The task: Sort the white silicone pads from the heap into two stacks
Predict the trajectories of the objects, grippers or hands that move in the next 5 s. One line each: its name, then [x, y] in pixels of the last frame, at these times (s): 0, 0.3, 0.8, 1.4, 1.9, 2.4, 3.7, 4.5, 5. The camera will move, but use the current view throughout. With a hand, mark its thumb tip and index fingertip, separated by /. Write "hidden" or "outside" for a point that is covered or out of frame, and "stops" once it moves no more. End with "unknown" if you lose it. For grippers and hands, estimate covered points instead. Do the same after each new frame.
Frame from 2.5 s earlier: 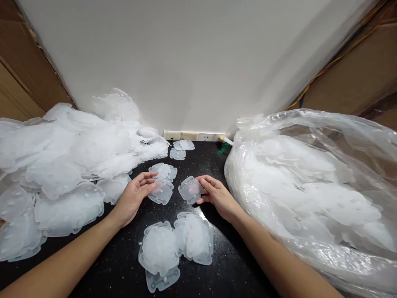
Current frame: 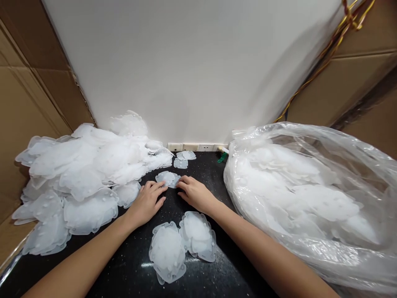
translucent white silicone pad: [164, 178] [166, 176] [167, 190] [166, 189] [167, 191] [167, 191] [167, 193] hidden hidden
translucent white silicone pad: [174, 180] [173, 181] [196, 196] [202, 194] [194, 190] [193, 193] [190, 192] hidden hidden
stack of white silicone pads: [167, 251] [167, 251] [167, 251] [167, 251] [167, 251] [167, 251] [167, 251] [167, 260] [182, 220]
stack of white silicone pads: [198, 235] [198, 235] [198, 235] [198, 235] [198, 235] [198, 235] [198, 235] [202, 245] [186, 221]
left hand: [165, 197]/[170, 190] [161, 188]/[165, 182] [167, 188]/[161, 179] [164, 179]/[166, 183] [165, 182]/[167, 181] [167, 185]/[166, 181] [168, 190]/[164, 182] [166, 265]/[176, 235] [179, 220]/[173, 180]
right hand: [180, 192]/[176, 191] [181, 182]/[180, 185] [196, 180]/[192, 183] [203, 186]/[199, 186] [200, 181]/[200, 182] [196, 190]/[198, 190] [198, 190]/[196, 183] [198, 253]/[197, 234] [177, 221]/[183, 208]

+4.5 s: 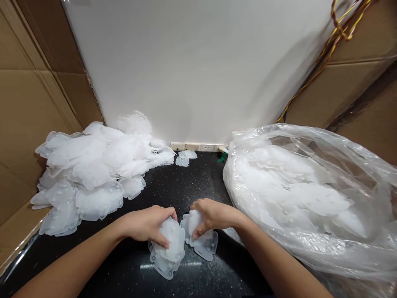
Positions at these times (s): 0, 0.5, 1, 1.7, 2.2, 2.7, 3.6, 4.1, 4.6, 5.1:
stack of white silicone pads: [167, 246] [181, 210] hidden hidden hidden hidden hidden hidden hidden hidden
stack of white silicone pads: [200, 233] [185, 209] hidden hidden hidden hidden hidden hidden hidden hidden
handful of white silicone pads: hidden hidden hidden [120, 133] [128, 136] [150, 148] [182, 168] stops
translucent white silicone pad: hidden hidden hidden hidden hidden hidden [171, 187] [171, 201] [170, 204] [169, 205]
translucent white silicone pad: hidden hidden hidden hidden hidden hidden [201, 185] [191, 202] [192, 208] [192, 211]
left hand: [167, 248]/[176, 224] [179, 207]/[175, 173] [168, 195]/[172, 191] [157, 194]/[163, 191] [156, 194]/[158, 194] [148, 186]/[152, 180] [169, 187]/[170, 188] [171, 189]/[175, 187] [172, 189]/[175, 193] [173, 189]/[175, 193]
right hand: [196, 240]/[195, 223] [177, 207]/[183, 198] [288, 180]/[288, 166] [165, 167]/[163, 141] [117, 162]/[117, 150] unknown

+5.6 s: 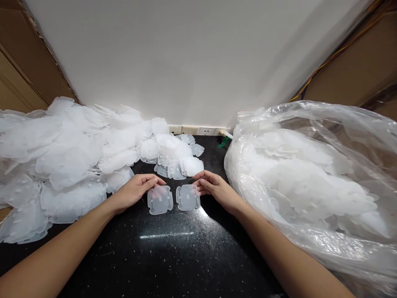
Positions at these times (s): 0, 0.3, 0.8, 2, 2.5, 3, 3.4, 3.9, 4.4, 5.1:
translucent white silicone pad: [160, 199] [160, 199] [160, 200] [162, 234] stops
translucent white silicone pad: [188, 197] [188, 197] [188, 199] [192, 234] stops
translucent white silicone pad: hidden hidden hidden hidden [173, 172] [160, 182] [159, 186] [159, 186] [158, 187] [161, 192]
translucent white silicone pad: hidden hidden hidden [192, 167] [193, 170] [184, 183] [184, 185] [184, 187] [183, 190] [188, 194]
left hand: [162, 178]/[166, 187] [161, 176]/[166, 186] [162, 181]/[165, 185] [172, 196]/[179, 192] [174, 169]/[172, 162] [160, 175]/[156, 179] [160, 186]/[158, 169] [152, 169]/[157, 173] [155, 184]/[157, 177] [149, 195]/[159, 188]
right hand: [196, 179]/[195, 180] [195, 179]/[195, 181] [192, 187]/[194, 183] [194, 178]/[193, 167] [197, 175]/[196, 170] [191, 183]/[189, 181] [192, 180]/[190, 182] [194, 176]/[190, 182] [191, 183]/[189, 182] [195, 188]/[193, 192]

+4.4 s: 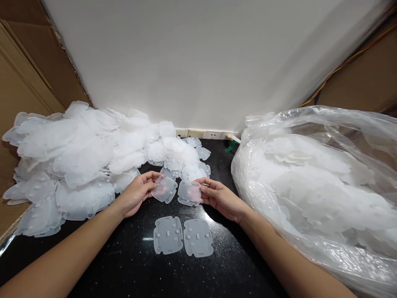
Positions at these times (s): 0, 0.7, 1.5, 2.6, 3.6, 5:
translucent white silicone pad: [164, 189] [168, 194] [167, 228] [167, 228] [167, 228] hidden
translucent white silicone pad: [189, 193] [195, 197] [197, 240] [197, 240] [197, 240] hidden
translucent white silicone pad: hidden hidden [170, 175] [161, 182] [165, 192] [166, 228]
translucent white silicone pad: hidden hidden [199, 178] [192, 194] [192, 196] [199, 235]
left hand: [162, 186]/[164, 178] [157, 196]/[166, 189] [171, 186]/[168, 182] [159, 169]/[154, 179] [162, 171]/[170, 181] [169, 184]/[173, 176]
right hand: [198, 186]/[196, 185] [203, 191]/[200, 195] [198, 186]/[199, 172] [198, 187]/[197, 177] [200, 183]/[197, 181] [193, 189]/[192, 182]

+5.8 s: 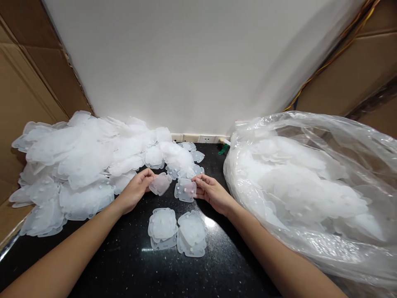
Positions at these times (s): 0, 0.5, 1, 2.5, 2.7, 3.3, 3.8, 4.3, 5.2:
translucent white silicone pad: [160, 184] [161, 192] [162, 192] [164, 191] [164, 191] [163, 191] [163, 192] [166, 191] [193, 155]
left hand: [159, 177]/[154, 182] [158, 175]/[163, 181] [157, 174]/[165, 181] [160, 194]/[166, 179] [161, 193]/[166, 180] [157, 193]/[166, 180] [161, 193]/[166, 181] [165, 188]/[168, 176] [158, 178]/[158, 179]
right hand: [195, 178]/[196, 182] [197, 193]/[187, 191] [194, 181]/[193, 183] [195, 186]/[195, 183] [194, 185]/[195, 183] [194, 185]/[195, 183] [194, 186]/[194, 183] [171, 191]/[174, 189] [194, 157]/[194, 154]

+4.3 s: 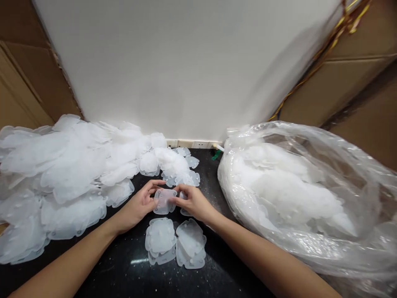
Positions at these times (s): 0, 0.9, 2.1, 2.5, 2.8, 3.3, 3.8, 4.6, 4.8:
translucent white silicone pad: [164, 200] [190, 162] hidden hidden hidden hidden hidden hidden hidden
translucent white silicone pad: hidden hidden [160, 199] [159, 199] [160, 199] [161, 199] [162, 199] [159, 238] [159, 238]
translucent white silicone pad: hidden hidden [181, 198] [183, 198] [183, 198] [183, 198] [184, 199] [192, 238] [192, 238]
left hand: [164, 198]/[166, 185] [156, 187]/[155, 188] [155, 183]/[161, 188] [155, 180]/[164, 186] [156, 180]/[163, 187] [156, 180]/[164, 187] [154, 180]/[163, 194] [169, 183]/[163, 175] [171, 179]/[165, 179]
right hand: [169, 200]/[172, 198] [192, 165]/[191, 161] [188, 189]/[187, 188] [190, 189]/[189, 188] [191, 184]/[188, 188] [191, 183]/[189, 188] [192, 189]/[191, 193] [191, 186]/[190, 183] [192, 183]/[192, 175]

